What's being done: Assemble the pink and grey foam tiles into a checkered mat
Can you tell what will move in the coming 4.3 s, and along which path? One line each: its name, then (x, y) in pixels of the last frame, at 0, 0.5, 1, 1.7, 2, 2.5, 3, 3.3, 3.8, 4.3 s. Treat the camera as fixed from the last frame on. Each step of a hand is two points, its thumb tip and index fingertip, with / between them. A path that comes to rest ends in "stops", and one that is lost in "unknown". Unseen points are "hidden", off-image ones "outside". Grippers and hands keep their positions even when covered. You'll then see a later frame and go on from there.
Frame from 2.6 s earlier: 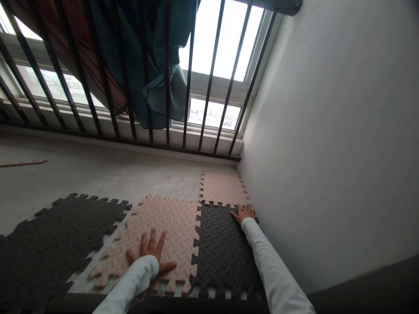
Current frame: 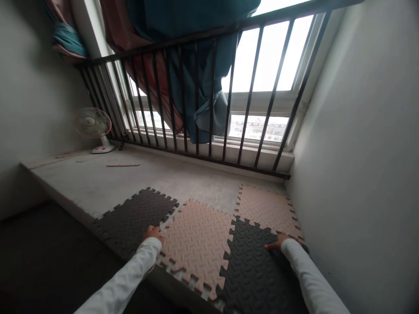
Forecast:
grey foam tile: (136, 218) (136, 218) (163, 195) (218, 193) stops
left hand: (159, 235)/(160, 232) (127, 254)/(128, 253) (180, 196)/(180, 192) (237, 215)/(236, 215) (237, 216)/(239, 210) (235, 214)/(237, 212) (236, 219)/(234, 211) (237, 222)/(234, 212) (232, 221)/(235, 214) (224, 219)/(221, 208)

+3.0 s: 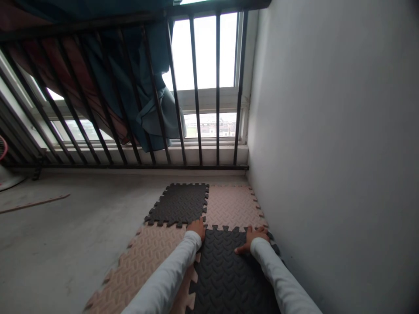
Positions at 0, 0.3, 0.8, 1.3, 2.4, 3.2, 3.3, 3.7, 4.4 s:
left hand: (204, 229)/(202, 218) (205, 231)/(201, 221) (200, 233)/(202, 222) (191, 233)/(187, 221) unknown

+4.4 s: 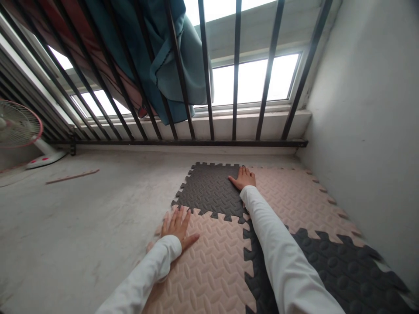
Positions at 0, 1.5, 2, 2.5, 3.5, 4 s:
left hand: (197, 234)/(189, 212) outside unknown

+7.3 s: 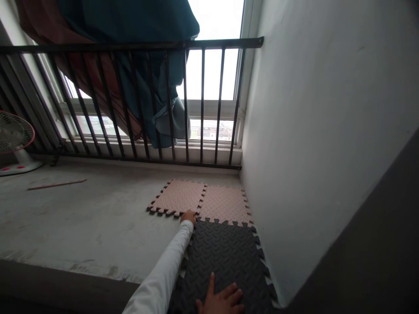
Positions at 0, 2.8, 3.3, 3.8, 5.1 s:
pink foam tile: (179, 197) (59, 171) (80, 252) stops
left hand: outside/(234, 303) outside outside/(73, 311) (78, 297)/(76, 301) (70, 303)/(75, 294)
right hand: (199, 300)/(205, 289) (201, 293)/(214, 273) stops

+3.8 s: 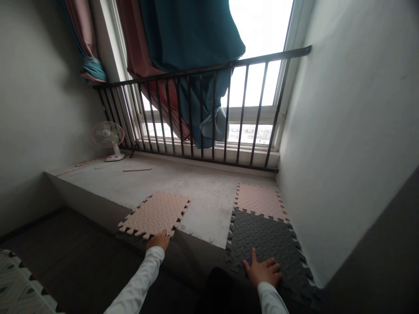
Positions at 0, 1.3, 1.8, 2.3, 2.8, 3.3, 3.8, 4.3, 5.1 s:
pink foam tile: (156, 215) (154, 214) (152, 208) (153, 212) stops
pink foam tile: (260, 200) (260, 200) (260, 200) (260, 200) (260, 200) (260, 200) (260, 200) (263, 189) (180, 166)
left hand: (169, 235)/(167, 237) (165, 237)/(166, 234) (163, 225)/(166, 219) unknown
right hand: (246, 259)/(255, 249) (246, 258)/(255, 250) (247, 259)/(255, 249) (246, 260)/(256, 250) (247, 263)/(255, 251) (243, 265)/(252, 252) (231, 263)/(240, 254) (233, 265)/(244, 253) (248, 272)/(249, 253)

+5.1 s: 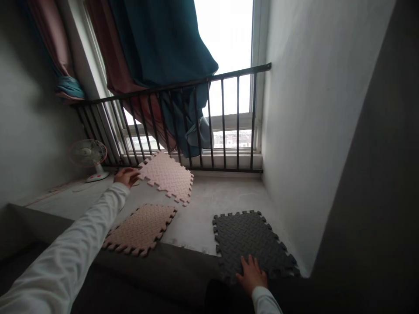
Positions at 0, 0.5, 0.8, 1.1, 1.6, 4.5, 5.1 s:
pink foam tile: (166, 177) (137, 215) (137, 216) (137, 216) (138, 226) (167, 217) (167, 217)
grey foam tile: (252, 242) (247, 242) (247, 242) (247, 242) (247, 242) (123, 234) (129, 233)
left hand: (139, 170)/(134, 170) (143, 249)/(141, 240) (151, 236)/(151, 229) (156, 232)/(156, 228) (139, 249)/(140, 250) (125, 253)/(119, 254) (137, 252)/(134, 245)
right hand: (241, 276)/(242, 257) (241, 266)/(243, 256) (250, 269)/(252, 262) (248, 272)/(250, 267) (239, 271)/(240, 267) (241, 273)/(243, 269) (242, 274)/(244, 271)

